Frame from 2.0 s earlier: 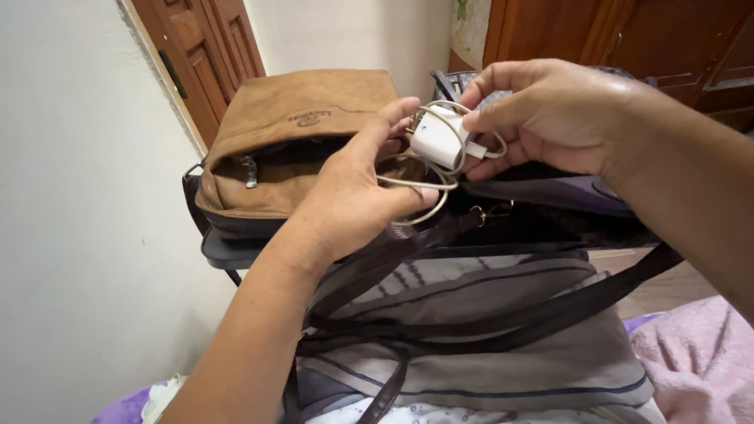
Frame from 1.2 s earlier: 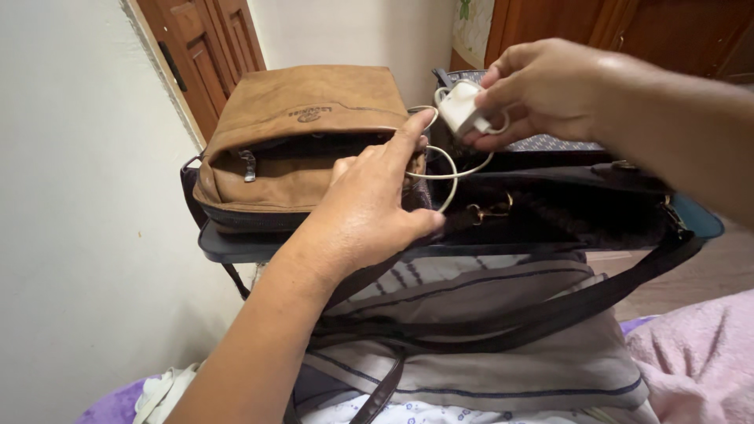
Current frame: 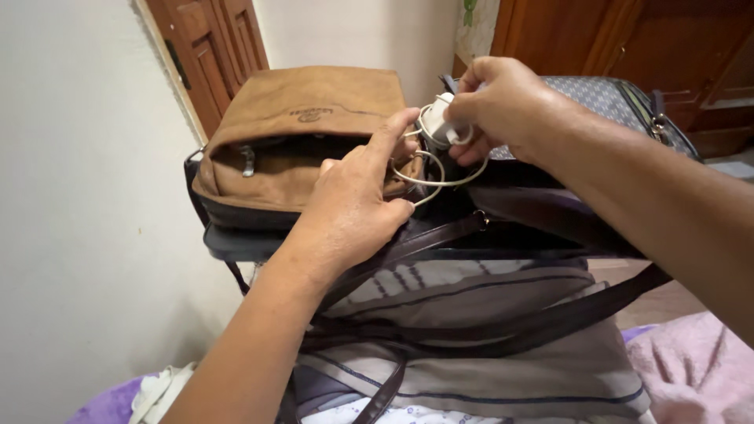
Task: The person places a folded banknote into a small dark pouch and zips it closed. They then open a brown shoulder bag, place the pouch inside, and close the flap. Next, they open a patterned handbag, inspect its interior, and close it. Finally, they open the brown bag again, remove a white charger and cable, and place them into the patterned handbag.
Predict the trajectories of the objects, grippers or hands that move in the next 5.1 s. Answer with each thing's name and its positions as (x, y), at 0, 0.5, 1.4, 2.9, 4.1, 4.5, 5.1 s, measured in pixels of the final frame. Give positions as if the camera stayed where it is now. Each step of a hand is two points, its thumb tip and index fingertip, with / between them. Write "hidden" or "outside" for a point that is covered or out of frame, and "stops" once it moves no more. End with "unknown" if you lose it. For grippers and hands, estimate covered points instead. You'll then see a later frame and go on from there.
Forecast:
white charger with cable: (439, 122) (436, 127) (433, 135) (436, 141) (432, 140) (463, 128) (463, 128)
left hand: (398, 208)/(413, 108) (407, 205)/(414, 102) (423, 187)/(416, 126) (440, 193)/(417, 134) (445, 199)/(427, 145) (452, 203)/(440, 173) (280, 112)/(296, 147)
right hand: (450, 109)/(454, 101) (437, 109)/(447, 106) (429, 121)/(441, 105) (412, 97)/(444, 136) (423, 105)/(439, 135) (440, 96)/(440, 96) (356, 151)/(356, 146)

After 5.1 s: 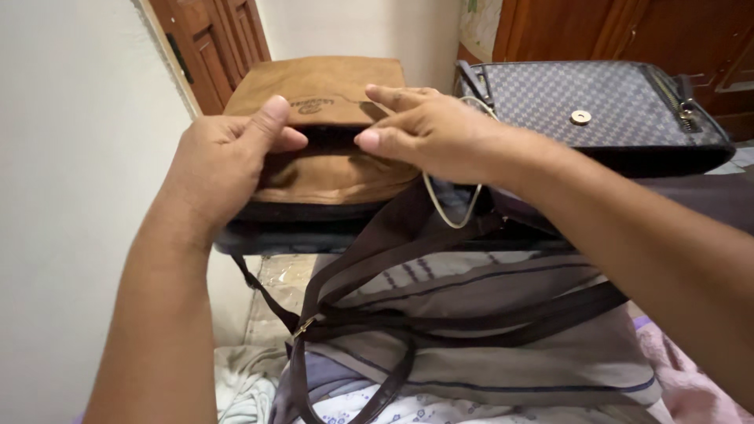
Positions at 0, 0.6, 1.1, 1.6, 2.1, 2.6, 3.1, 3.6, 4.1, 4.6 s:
white folded face mask: hidden (319, 114) (319, 114) (319, 114) (324, 123) (324, 130) (330, 153) (329, 154) (322, 159) (375, 137)
left hand: (282, 102)/(298, 137) (235, 75)/(282, 91) (256, 80)/(290, 109) (273, 80)/(296, 106) (301, 68)/(293, 87) (208, 69)/(296, 124) (200, 66)/(304, 139) (317, 148)/(319, 135) (284, 172)/(291, 156) (334, 163)/(340, 144)
right hand: (360, 140)/(360, 136) (357, 131)/(359, 103) (352, 138)/(356, 113) (354, 136)/(355, 115) (357, 142)/(361, 118) (359, 151)/(362, 122) (359, 160)/(349, 137) (355, 167)/(350, 137) (409, 169)/(386, 136) (431, 109)/(408, 101)

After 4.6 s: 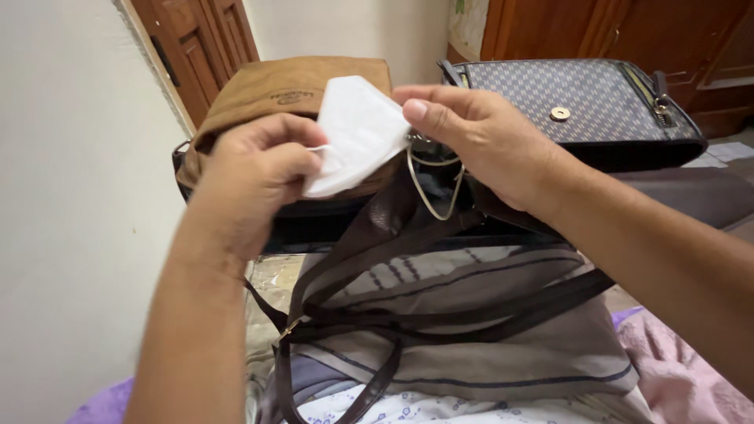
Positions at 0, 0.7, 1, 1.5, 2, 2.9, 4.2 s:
white charger with cable: (429, 147) (429, 147) (429, 147) (440, 129) (458, 148) (428, 120) (385, 112)
white folded face mask: (356, 134) (473, 116) (490, 118) (480, 144) (518, 139) (523, 137) (548, 163)
left hand: (316, 160)/(322, 141) (428, 131)/(446, 113) (450, 129)/(463, 105) (460, 35)/(462, 57) (471, 66)/(464, 79) (455, 151)/(435, 176) (493, 143)/(488, 132)
right hand: (410, 106)/(390, 99) (512, 116)/(496, 93) (531, 120)/(511, 97) (524, 141)/(497, 125) (555, 129)/(528, 117) (564, 124)/(535, 118) (617, 145)/(582, 157)

